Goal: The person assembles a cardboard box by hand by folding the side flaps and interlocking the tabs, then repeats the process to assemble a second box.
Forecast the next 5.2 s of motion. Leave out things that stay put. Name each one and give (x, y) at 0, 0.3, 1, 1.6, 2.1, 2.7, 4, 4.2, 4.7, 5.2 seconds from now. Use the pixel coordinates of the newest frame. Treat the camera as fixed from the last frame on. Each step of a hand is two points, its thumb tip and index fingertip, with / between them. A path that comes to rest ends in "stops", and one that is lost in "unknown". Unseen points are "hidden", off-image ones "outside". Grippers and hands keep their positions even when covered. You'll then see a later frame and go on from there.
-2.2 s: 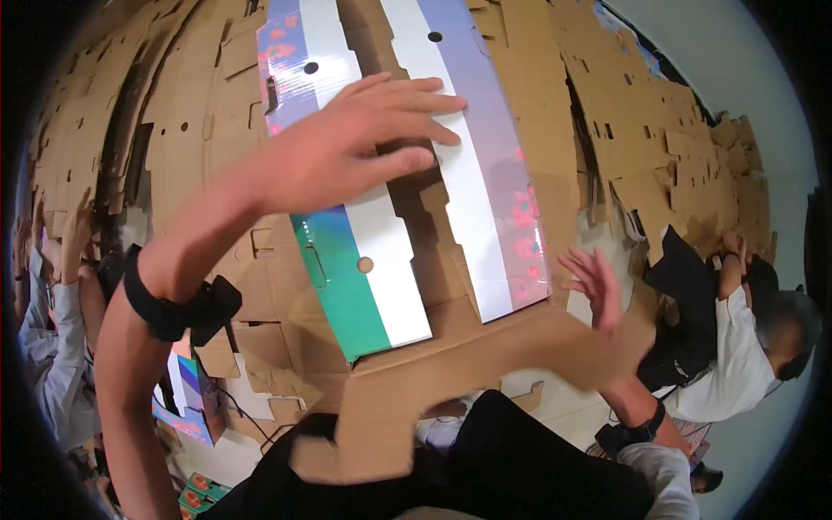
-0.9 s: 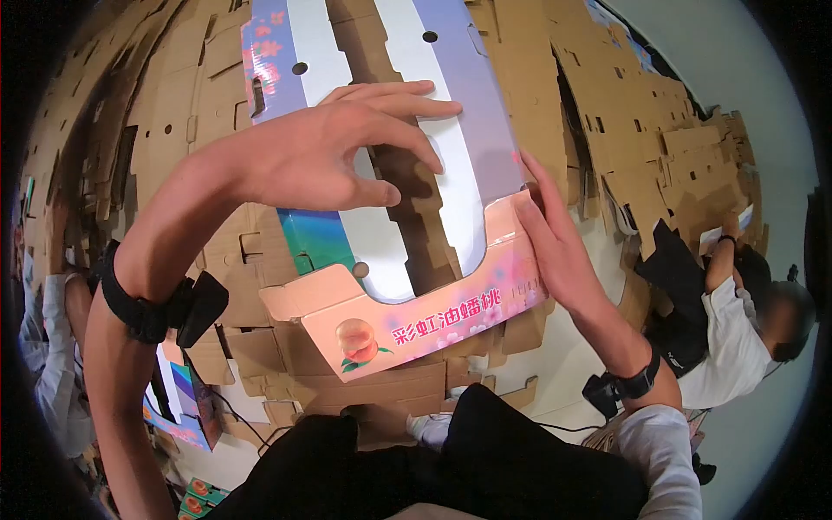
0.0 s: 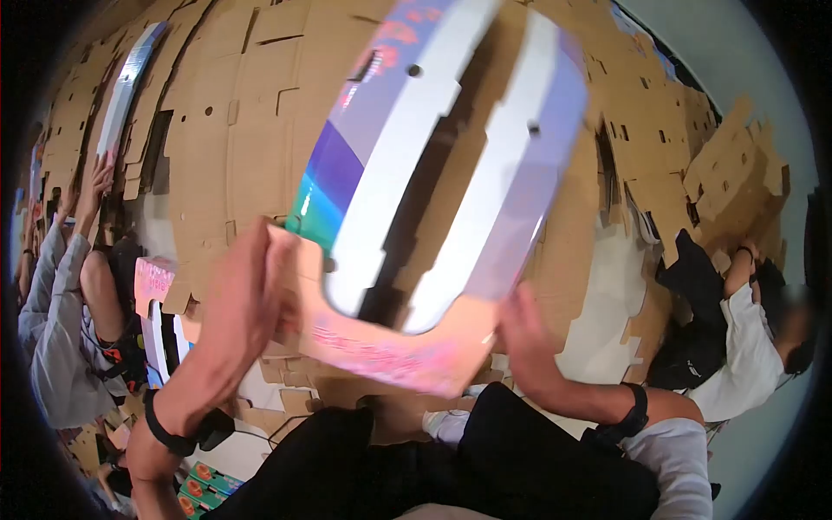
printed peach gift box: (429, 201) (437, 306) (447, 272) (458, 259) (453, 257) (449, 255) (452, 254) (446, 229) (445, 147) (450, 129)
left hand: (287, 241)/(280, 244) (345, 266)/(317, 201) (349, 199)/(349, 150) (364, 168)/(364, 127) (384, 167)/(386, 109) (391, 187)/(396, 112) (399, 320)/(356, 303) (378, 298)/(369, 256) (312, 200)/(295, 125) (347, 208)/(413, 171)
right hand: (495, 302)/(488, 299) (420, 466)/(404, 445) (499, 237)/(456, 152) (501, 223)/(467, 147) (494, 222)/(465, 141) (496, 214)/(462, 140) (547, 232)/(511, 169) (557, 205)/(535, 129) (515, 146)/(553, 81) (500, 230)/(486, 209)

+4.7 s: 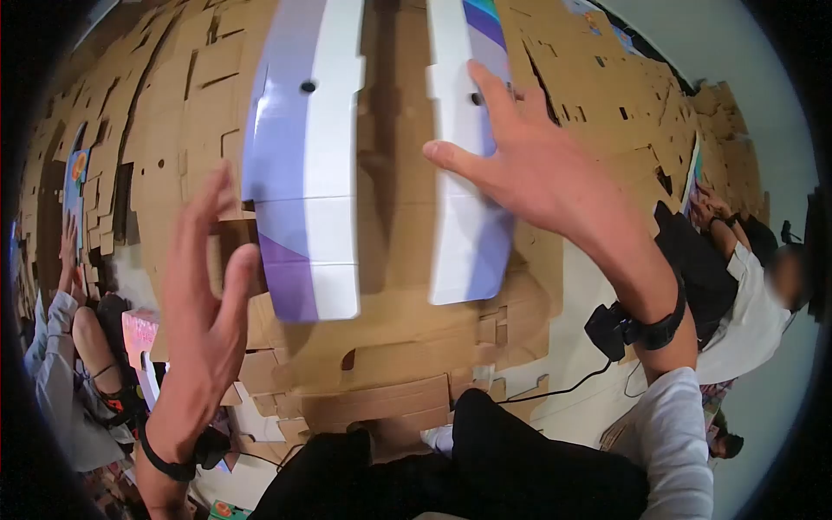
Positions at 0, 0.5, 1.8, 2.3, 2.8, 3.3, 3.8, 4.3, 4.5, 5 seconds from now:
printed peach gift box: (387, 162) (385, 144) (364, 135) (365, 145) (369, 143) (368, 142) (369, 155) (359, 177) (361, 157) (332, 148)
left hand: (248, 244)/(225, 171) (291, 243)/(348, 196) (238, 240)/(232, 222) (293, 298)/(295, 258) (282, 295)/(286, 252) (270, 305)/(286, 285) (277, 344)/(269, 280) (273, 327)/(274, 302) (276, 315)/(272, 292) (216, 207)/(184, 166)
right hand: (451, 150)/(486, 72) (451, 240)/(432, 221) (519, 219)/(530, 175) (478, 267)/(480, 240) (497, 279)/(451, 244) (492, 235)/(478, 215) (493, 287)/(467, 251) (496, 293)/(493, 279) (486, 284)/(494, 260) (412, 310)/(431, 239)

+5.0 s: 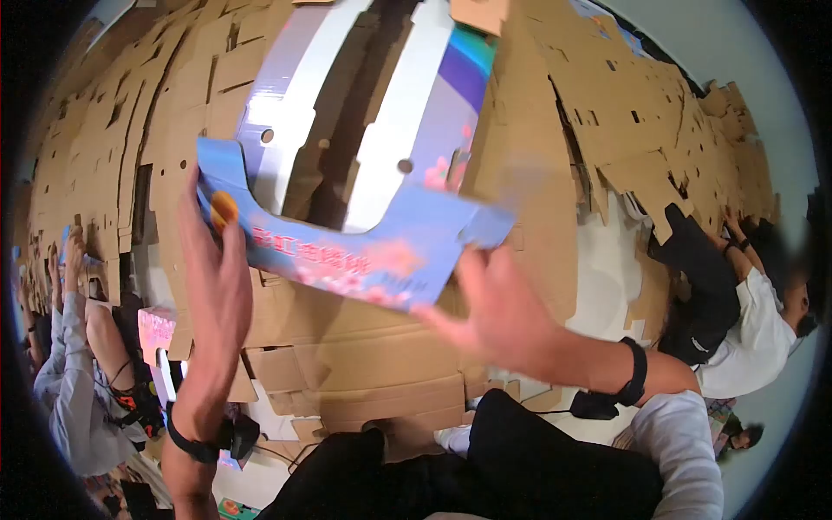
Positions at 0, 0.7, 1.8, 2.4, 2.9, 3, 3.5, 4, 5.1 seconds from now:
printed peach gift box: (354, 156) (414, 286) (419, 295) (426, 294) (424, 294) (422, 296) (422, 171) (420, 173) (430, 172)
left hand: (240, 213)/(207, 171) (296, 274)/(299, 175) (355, 231)/(337, 173) (358, 230)/(345, 191) (398, 246)/(370, 166) (393, 245)/(372, 169) (384, 315)/(394, 259) (353, 284)/(357, 266) (392, 292)/(419, 216)
right hand: (430, 313)/(450, 245) (453, 254)/(398, 176) (429, 254)/(394, 185) (434, 259)/(398, 188) (423, 255)/(392, 186) (424, 256)/(393, 187) (446, 122)/(437, 52) stops

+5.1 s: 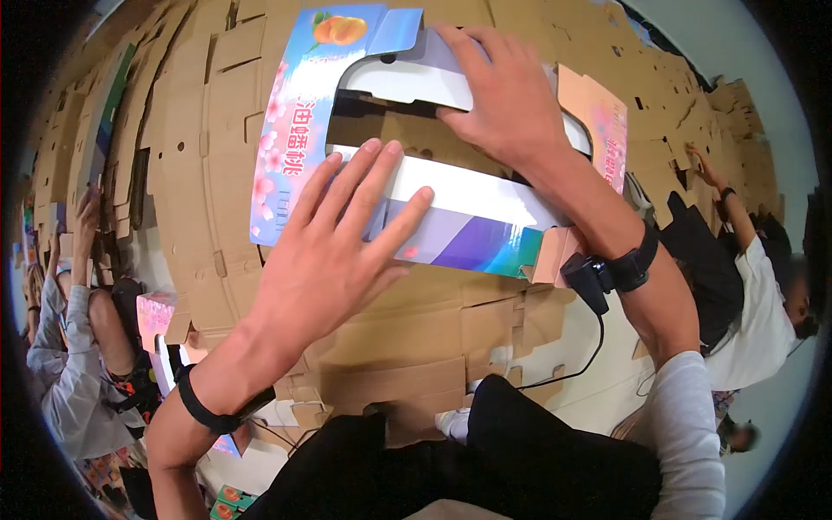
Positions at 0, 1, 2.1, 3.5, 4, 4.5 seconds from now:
printed peach gift box: (435, 149) (440, 197) (421, 244) (562, 137) (592, 287) hidden
left hand: (395, 272)/(425, 192) (386, 238)/(417, 149) (422, 186)/(504, 110) (308, 176)/(324, 111) (289, 247)/(301, 203) (287, 240)/(297, 200)
right hand: (453, 104)/(442, 30) (437, 277)/(455, 235) (422, 332)/(421, 287) (537, 204)/(565, 113) (573, 371)/(594, 321) (585, 382)/(595, 374)

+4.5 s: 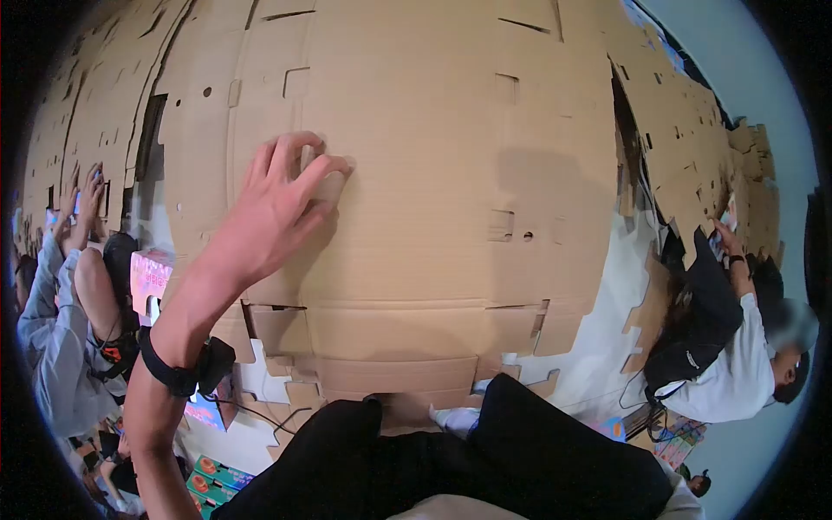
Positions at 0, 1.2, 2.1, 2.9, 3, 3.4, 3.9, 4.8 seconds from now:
flat cardboard box blank: (663, 143) (663, 143) (707, 150) (434, 109) (428, 112) (430, 121) (426, 116) (415, 117)
left hand: (320, 210)/(340, 168) (252, 246)/(246, 210) (241, 214)/(227, 190) (206, 195)/(195, 150) (234, 223)/(221, 175) (248, 247)/(249, 220) (284, 273)/(293, 207) (306, 280)/(328, 247)
right hand: (580, 389)/(589, 383) (640, 197)/(657, 177) (710, 185)/(692, 109) (586, 246)/(584, 221) (579, 253)/(579, 231) (531, 307)/(538, 233) (527, 273)/(533, 197) (620, 200)/(615, 213)

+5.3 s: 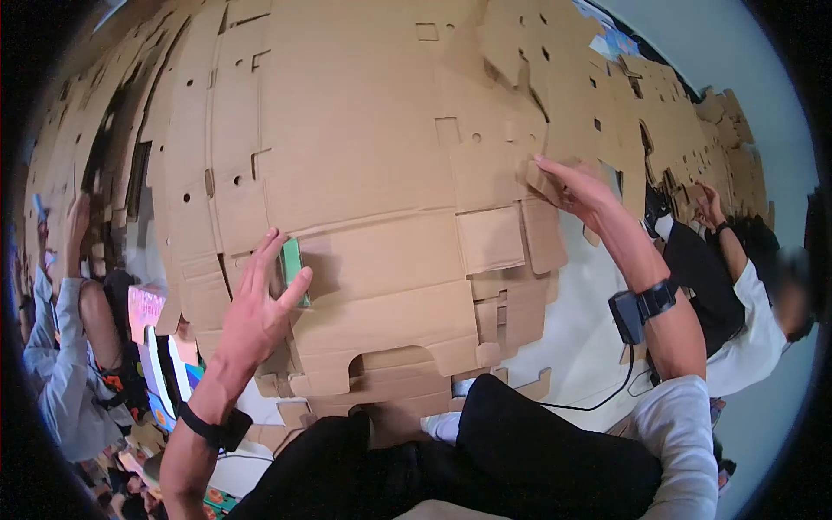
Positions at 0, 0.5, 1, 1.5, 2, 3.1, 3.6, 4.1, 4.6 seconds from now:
flat cardboard box blank: (572, 91) (576, 54) outside (378, 93) (375, 94) (383, 95) (382, 97) (376, 88) (365, 126)
left hand: (292, 291)/(310, 266) (282, 288)/(319, 258) (245, 258)/(251, 221) (244, 234)/(246, 198) (275, 244)/(278, 187) (302, 234)/(295, 188) (299, 247)/(294, 195) (300, 227)/(290, 195) (300, 267)/(287, 240)
right hand: (537, 158)/(540, 167) (625, 86)/(622, 96) (474, 264)/(497, 173) (514, 149)/(510, 133) (512, 187)/(529, 196) (580, 174)/(578, 169) (587, 155)/(595, 121) (566, 97)/(552, 76) (433, 226)/(454, 244)

